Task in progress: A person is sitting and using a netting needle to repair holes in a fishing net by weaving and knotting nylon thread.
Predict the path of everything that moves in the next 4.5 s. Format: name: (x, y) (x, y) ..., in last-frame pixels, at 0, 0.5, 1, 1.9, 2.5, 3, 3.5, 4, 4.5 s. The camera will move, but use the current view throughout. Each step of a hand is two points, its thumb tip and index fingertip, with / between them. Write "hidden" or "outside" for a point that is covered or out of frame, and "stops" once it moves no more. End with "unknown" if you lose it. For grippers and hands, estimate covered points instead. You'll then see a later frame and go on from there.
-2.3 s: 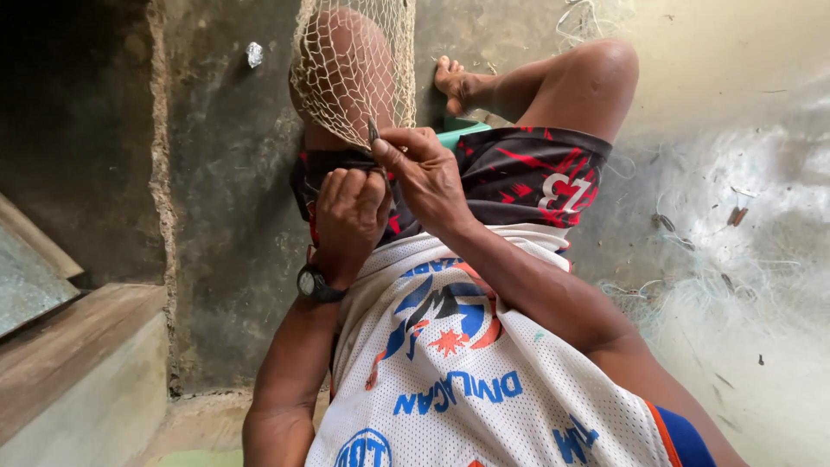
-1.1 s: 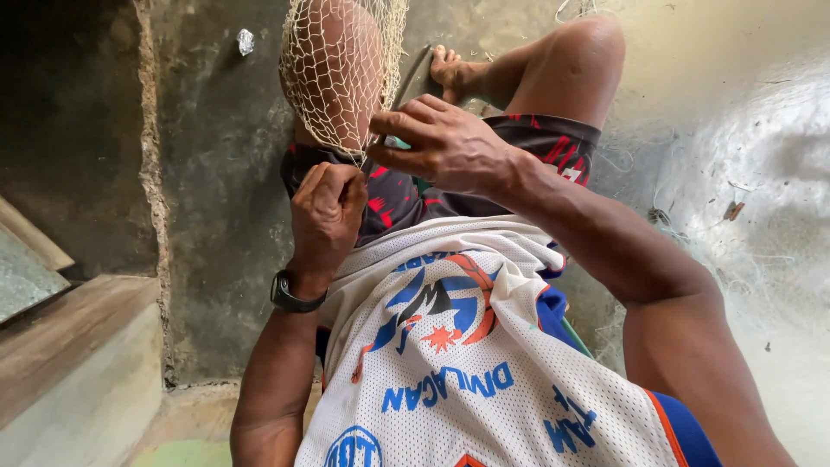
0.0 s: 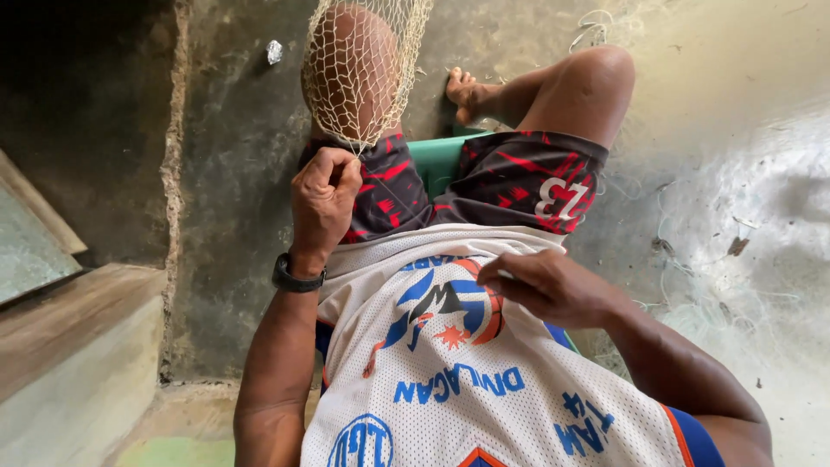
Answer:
beige fishing net: (363, 67) (368, 60) (372, 54) (363, 21) (365, 17) (356, 41) (391, 32) (374, 28) (368, 30)
dark pointed netting needle with thread: (507, 274) (488, 271) (451, 266) (558, 200) (567, 163) (589, 190) (277, 356) (409, 157) (436, 163)
left hand: (353, 163)/(353, 172) (354, 177)/(352, 177) (342, 158)/(344, 161) (349, 106)/(356, 92) (333, 115)/(333, 115) (341, 153)/(347, 151) (357, 150)/(380, 157) (346, 137)/(373, 134) (354, 137)/(376, 127)
right hand: (495, 287)/(480, 285) (346, 423)/(360, 410) (421, 297)/(385, 280) (504, 221)/(487, 217) (555, 119)/(543, 119) (580, 162)/(546, 159) (304, 375)/(251, 333) (425, 165)/(423, 155) (444, 173)/(445, 164)

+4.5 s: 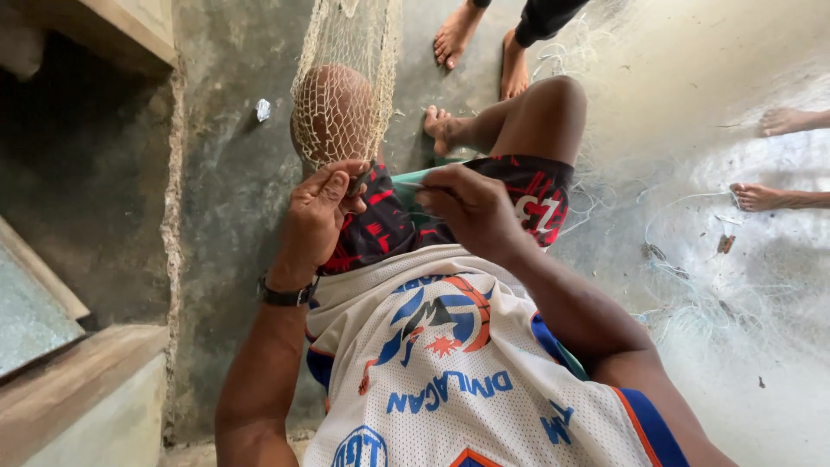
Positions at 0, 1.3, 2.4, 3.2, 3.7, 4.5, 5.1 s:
beige fishing net: (345, 80) (343, 74) (327, 86) (341, 94) (356, 78) (347, 89) (347, 86)
dark pointed netting needle with thread: (415, 187) (360, 177) hidden (594, 187) (496, 180) (374, 172) (379, 166)
left hand: (341, 172)/(360, 162) (347, 175)/(369, 161) (352, 179)/(369, 163) (359, 190)/(357, 192) (364, 179)/(365, 182) (333, 170)/(349, 166) (337, 168)/(355, 162)
right hand: (423, 195)/(423, 187) (383, 183)/(366, 162) (446, 237)/(436, 235) (595, 152)/(583, 151) (304, 303)/(253, 268) (394, 174)/(389, 171) (400, 167)/(397, 166)

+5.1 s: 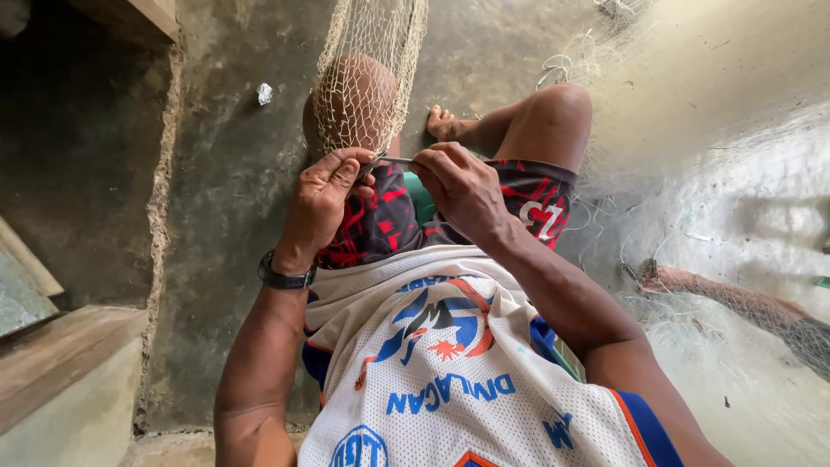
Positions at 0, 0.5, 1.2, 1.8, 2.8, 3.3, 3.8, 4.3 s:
beige fishing net: (370, 75) (369, 71) (367, 57) (362, 46) (352, 75) (361, 75) (361, 66) (360, 78)
dark pointed netting needle with thread: (396, 160) (386, 164) (354, 151) (362, 156) (428, 241) (470, 296) (527, 320) (629, 176)
left hand: (352, 159)/(370, 154) (347, 158)/(367, 154) (355, 159)/(364, 141) (358, 161)/(369, 144) (371, 167)/(376, 160) (370, 167)/(367, 157) (375, 161)/(376, 156) (376, 185)/(380, 188)
right hand: (417, 163)/(414, 161) (402, 163)/(399, 162) (375, 160)/(370, 136) (351, 120)/(337, 110) (503, 178)/(498, 159) (443, 301)/(429, 305) (495, 315)/(476, 312) (658, 122)/(631, 141)

